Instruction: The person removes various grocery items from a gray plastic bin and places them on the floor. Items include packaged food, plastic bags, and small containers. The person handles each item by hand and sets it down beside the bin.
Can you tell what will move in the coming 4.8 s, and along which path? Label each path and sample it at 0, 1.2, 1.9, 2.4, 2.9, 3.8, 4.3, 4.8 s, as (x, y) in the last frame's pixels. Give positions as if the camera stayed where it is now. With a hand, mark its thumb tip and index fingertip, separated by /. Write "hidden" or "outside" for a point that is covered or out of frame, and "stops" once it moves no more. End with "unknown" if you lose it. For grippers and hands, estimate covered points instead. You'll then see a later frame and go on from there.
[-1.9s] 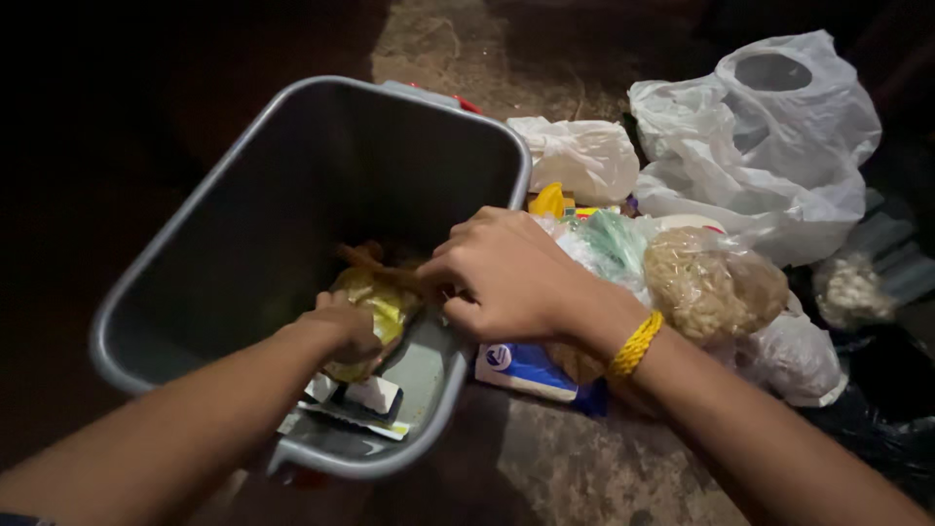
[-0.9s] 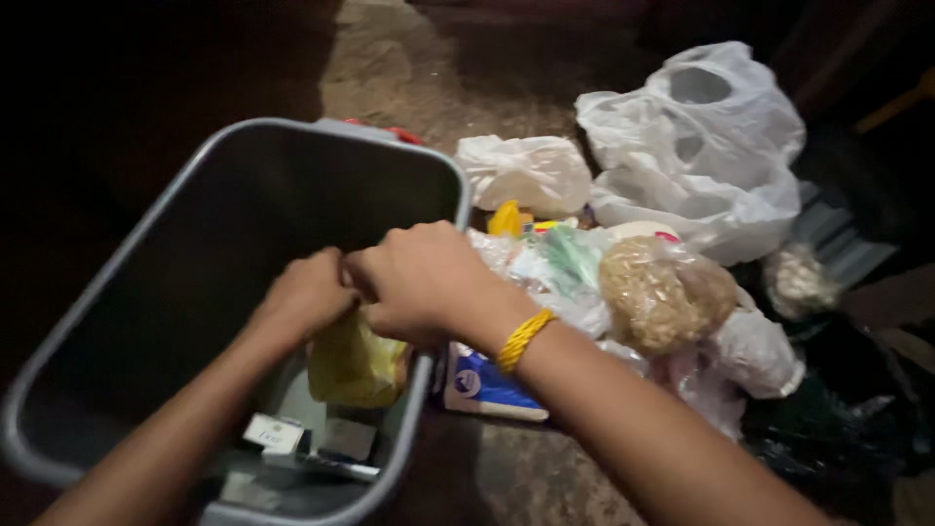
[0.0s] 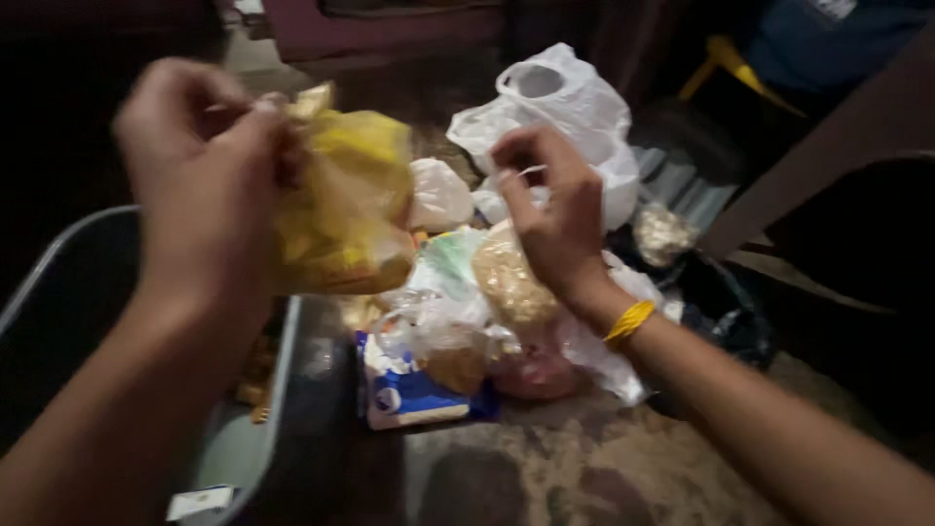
gray plastic bin: (139, 387) (139, 387) (139, 387) (139, 387) (293, 378) (187, 419) (195, 396) (170, 388)
yellow plastic food packet: (339, 202) (690, 395) (656, 399) stops
white and yellow Odonil packet: outside outside outside outside outside outside (201, 487) (199, 369)
left hand: (271, 107)/(254, 104) (691, 415)/(670, 373) (566, 290)/(554, 248) (185, 305)/(190, 296) (195, 465)/(196, 445) outside (194, 481)/(224, 463) (157, 372)/(201, 351)
right hand: (508, 171)/(502, 157) (735, 325)/(739, 316) (555, 256)/(526, 235) (278, 349)/(282, 328) (326, 362)/(335, 351) (249, 393)/(249, 375) (256, 360)/(252, 344) (261, 372)/(232, 324)

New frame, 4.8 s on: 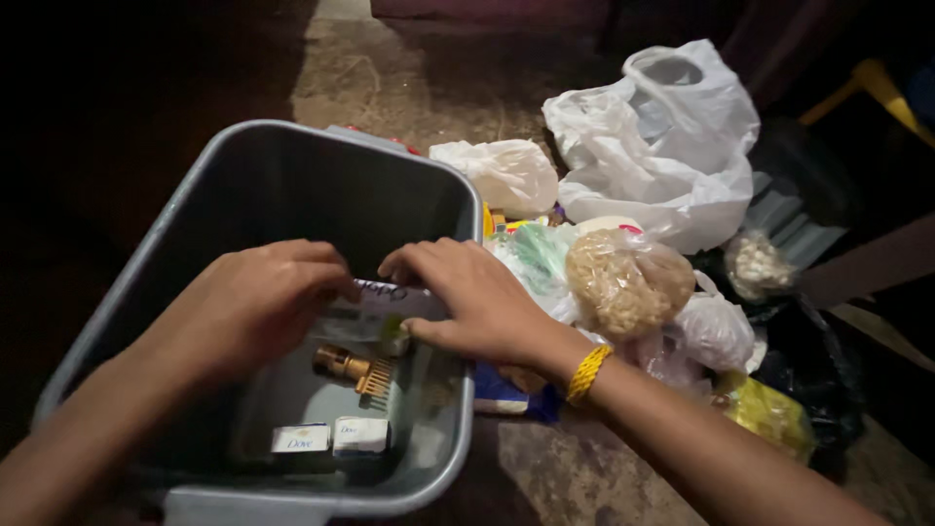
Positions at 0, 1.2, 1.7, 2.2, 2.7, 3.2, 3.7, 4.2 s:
white and yellow Odonil packet: (373, 314) (604, 247) (674, 247) (665, 263) stops
left hand: (315, 307)/(353, 294) (454, 301)/(456, 212) (596, 275)/(594, 201) (558, 288)/(550, 251) (576, 286)/(567, 252) (419, 219)/(429, 154) (335, 327)/(314, 261) (358, 379)/(337, 331)
right hand: (413, 328)/(394, 274) (633, 248)/(625, 244) (701, 248)/(686, 244) (701, 254)/(728, 236) (684, 244)/(715, 225) (585, 244)/(589, 206) (441, 393)/(420, 369) (436, 362)/(410, 336)

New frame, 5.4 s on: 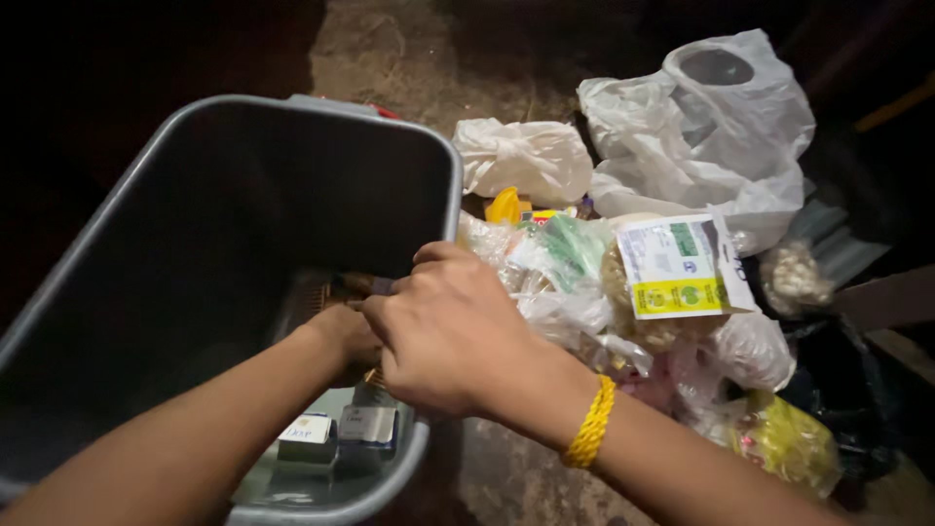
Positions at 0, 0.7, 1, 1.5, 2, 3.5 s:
gray plastic bin: (241, 307) (248, 277) stops
small knotted clear spice bag: hidden (351, 296) (428, 242) (707, 282) (827, 299) hidden
left hand: (430, 357)/(451, 341) (317, 291)/(348, 272) (411, 198)/(450, 158) (810, 327)/(889, 292) (752, 420)/(812, 332) (468, 253)/(431, 207)
right hand: (395, 349)/(403, 336) (456, 322)/(455, 249) (547, 295)/(569, 216) (790, 284)/(794, 242) (870, 306)/(862, 300) (617, 291)/(621, 243)

